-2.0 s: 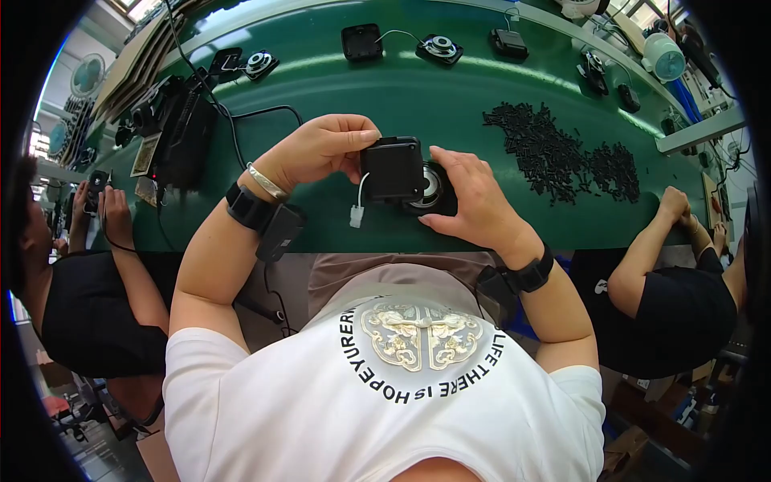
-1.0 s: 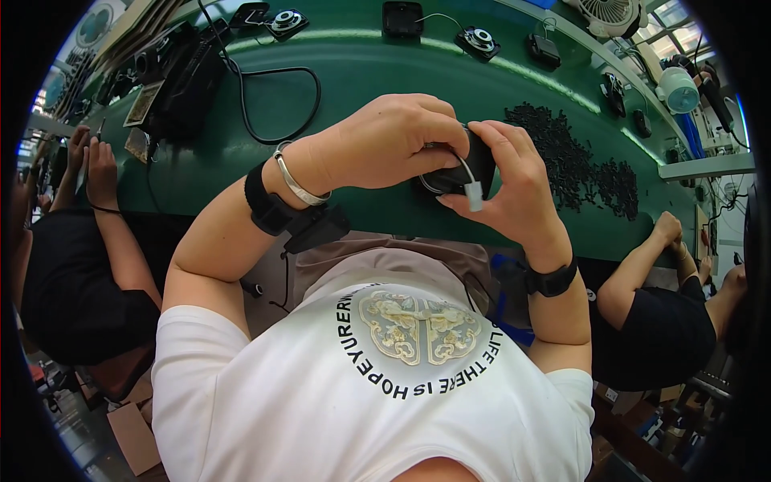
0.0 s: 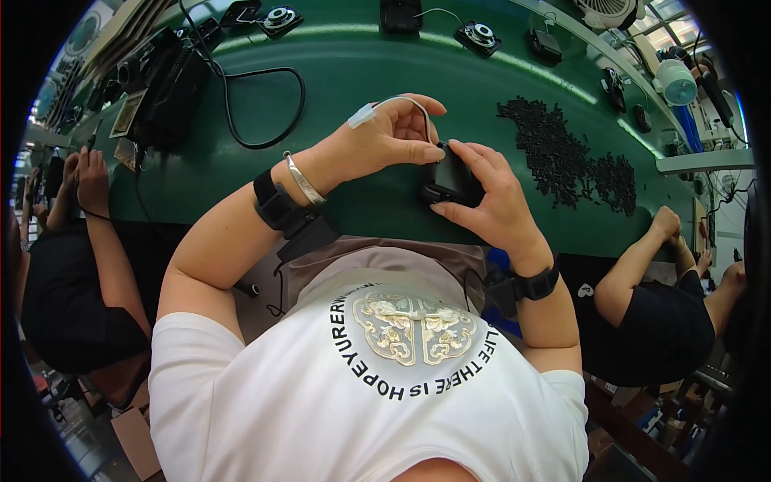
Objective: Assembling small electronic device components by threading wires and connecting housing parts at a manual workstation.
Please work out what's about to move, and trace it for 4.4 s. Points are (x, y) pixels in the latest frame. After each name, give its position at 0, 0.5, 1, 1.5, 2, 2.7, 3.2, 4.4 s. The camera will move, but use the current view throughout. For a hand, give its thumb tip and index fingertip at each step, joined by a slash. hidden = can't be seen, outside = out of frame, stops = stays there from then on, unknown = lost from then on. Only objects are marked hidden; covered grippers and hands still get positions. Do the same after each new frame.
black speaker housing with white wire: (453, 176) (448, 187) (453, 196) (458, 193) (450, 193) (425, 194) (434, 200) (412, 197)
left hand: (436, 152)/(445, 126) (424, 217)/(442, 132) (430, 212)/(462, 135) (425, 211)/(460, 138) (423, 211)/(459, 138) (420, 227)/(436, 186) (415, 228)/(435, 192) (402, 227)/(425, 195)
right hand: (442, 207)/(453, 142) (450, 217)/(451, 152) (457, 219)/(457, 161) (467, 220)/(459, 162) (456, 223)/(454, 163) (427, 226)/(451, 156) (449, 224)/(433, 166) (417, 174)/(424, 159)

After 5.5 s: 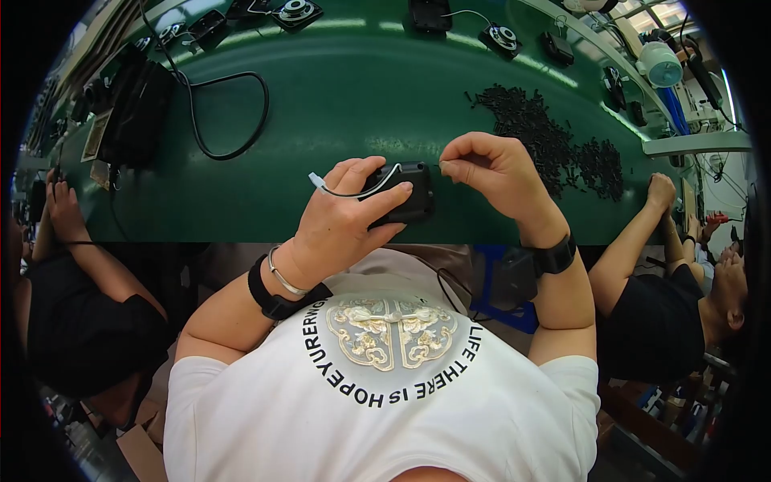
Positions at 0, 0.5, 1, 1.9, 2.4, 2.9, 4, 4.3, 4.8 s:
small black screw: (440, 165) (411, 167) hidden hidden hidden hidden hidden hidden hidden
right hand: (446, 158)/(445, 155) (418, 166)/(423, 161) (469, 87)/(478, 87) (441, 207)/(443, 201) (481, 112)/(480, 101) (406, 225)/(406, 217) (482, 99)/(486, 97) (455, 141)/(454, 140) (391, 160)/(390, 153)

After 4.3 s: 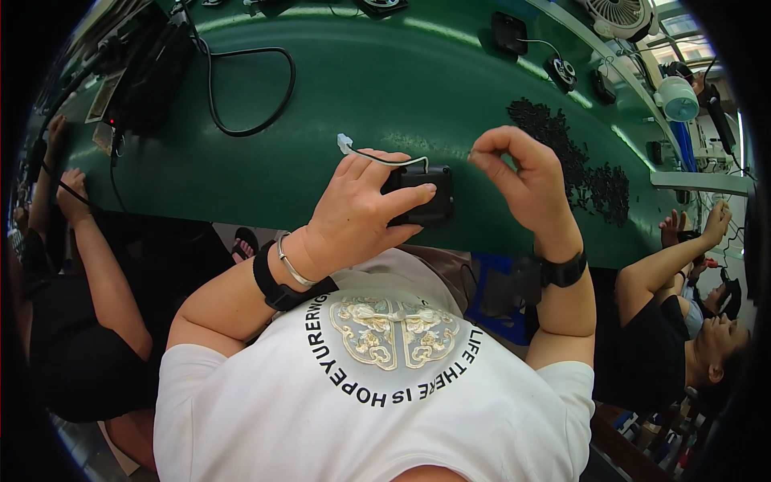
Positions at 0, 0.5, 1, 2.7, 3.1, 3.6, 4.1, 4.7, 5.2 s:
black speaker housing with white wire: (417, 195) (416, 194) hidden (416, 126) (483, 3) (493, 15) stops
black speaker housing with white wire: outside outside outside outside outside outside outside outside (247, 83)
speaker driver in black front panel: (381, 4) (381, 4) (381, 4) (381, 4) (381, 4) (381, 4) (381, 4) outside (350, 139)
right hand: (481, 150)/(480, 150) (415, 160)/(415, 153) (404, 162)/(410, 158) (485, 222)/(490, 222) (491, 226)/(498, 226) (498, 226)/(505, 224) (445, 39)/(444, 4) (426, 40)/outside (382, 187)/(376, 113)

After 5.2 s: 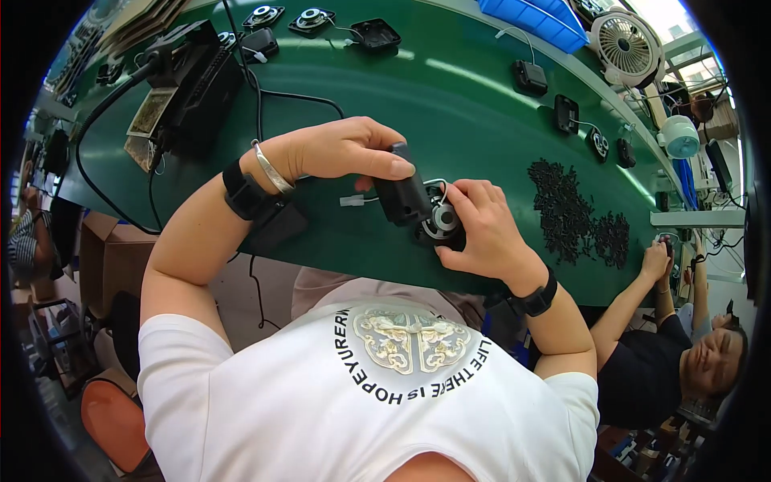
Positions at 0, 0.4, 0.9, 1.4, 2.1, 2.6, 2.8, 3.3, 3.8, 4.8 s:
black speaker housing with white wire: (401, 188) (432, 234) (483, 216) (472, 239) (437, 232) (431, 232) (431, 234) (429, 232) (441, 254) (475, 248)
speaker driver in black front panel: (442, 219) (438, 254) (438, 254) (438, 254) (414, 240) hidden hidden hidden hidden hidden
left hand: (406, 180)/(393, 182) (451, 202)/(428, 218) (475, 199)/(486, 184) (474, 184)/(467, 185) (431, 201)/(428, 193) (398, 242)/(422, 176) (399, 245)/(429, 174) (402, 248)/(420, 190) (423, 266)/(436, 234) (435, 261)/(463, 234)
right hand: (446, 246)/(446, 186) (445, 258)/(465, 191) (497, 204)/(499, 159) (450, 247)/(475, 171) (422, 241)/(436, 186) (423, 247)/(432, 192) (426, 247)/(433, 196) (426, 247)/(433, 196) (431, 266)/(452, 222) (550, 204)/(553, 197)

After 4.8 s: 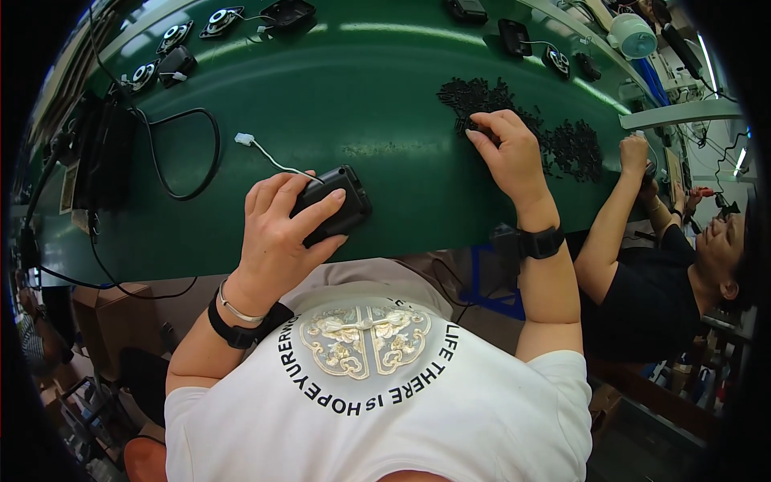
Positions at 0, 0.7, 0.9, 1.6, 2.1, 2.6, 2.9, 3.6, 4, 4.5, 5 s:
small black screw: hidden hidden hidden (387, 171) (348, 174) hidden hidden hidden hidden hidden hidden
right hand: (471, 130)/(473, 120) (450, 124)/(454, 119) (453, 121)/(456, 117) (391, 171)/(389, 164) (360, 175)/(357, 163) (447, 119)/(451, 109) (423, 142)/(423, 137) (403, 192)/(404, 181) (448, 134)/(446, 125) (346, 235)/(343, 232) (349, 233)/(345, 229)

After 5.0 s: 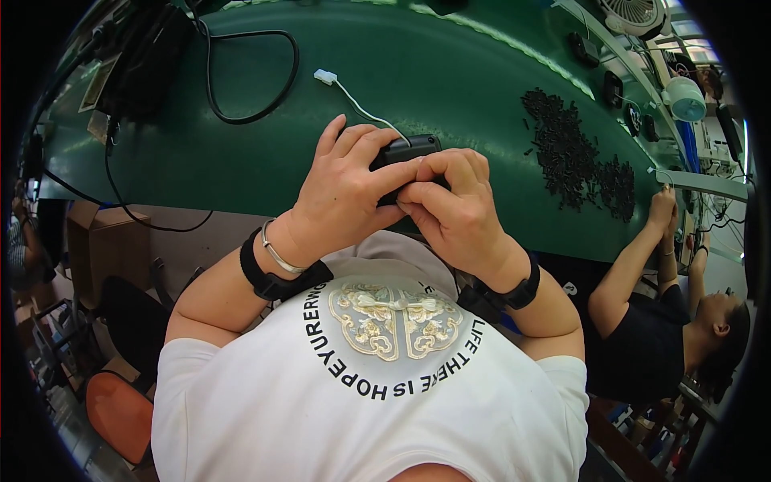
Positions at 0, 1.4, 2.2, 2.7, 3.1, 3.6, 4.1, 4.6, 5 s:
black speaker housing with white wire: (406, 166) (397, 174) (425, 113) (543, 18) (545, 25) (556, 16) stops
left hand: (397, 202)/(420, 166) (394, 212)/(415, 175) (385, 148)/(416, 106) (528, 36)/(541, 24) (539, 49)/(541, 32) (513, 18)/(522, 18) (323, 6)/outside outside outside
right hand: (409, 202)/(410, 196) (397, 146)/(391, 138) (489, 202)/(492, 198) (491, 208)/(495, 207) (497, 212)/(501, 209) (510, 206)/(509, 204) (509, 197)/(507, 197) (507, 158)/(509, 156) outside

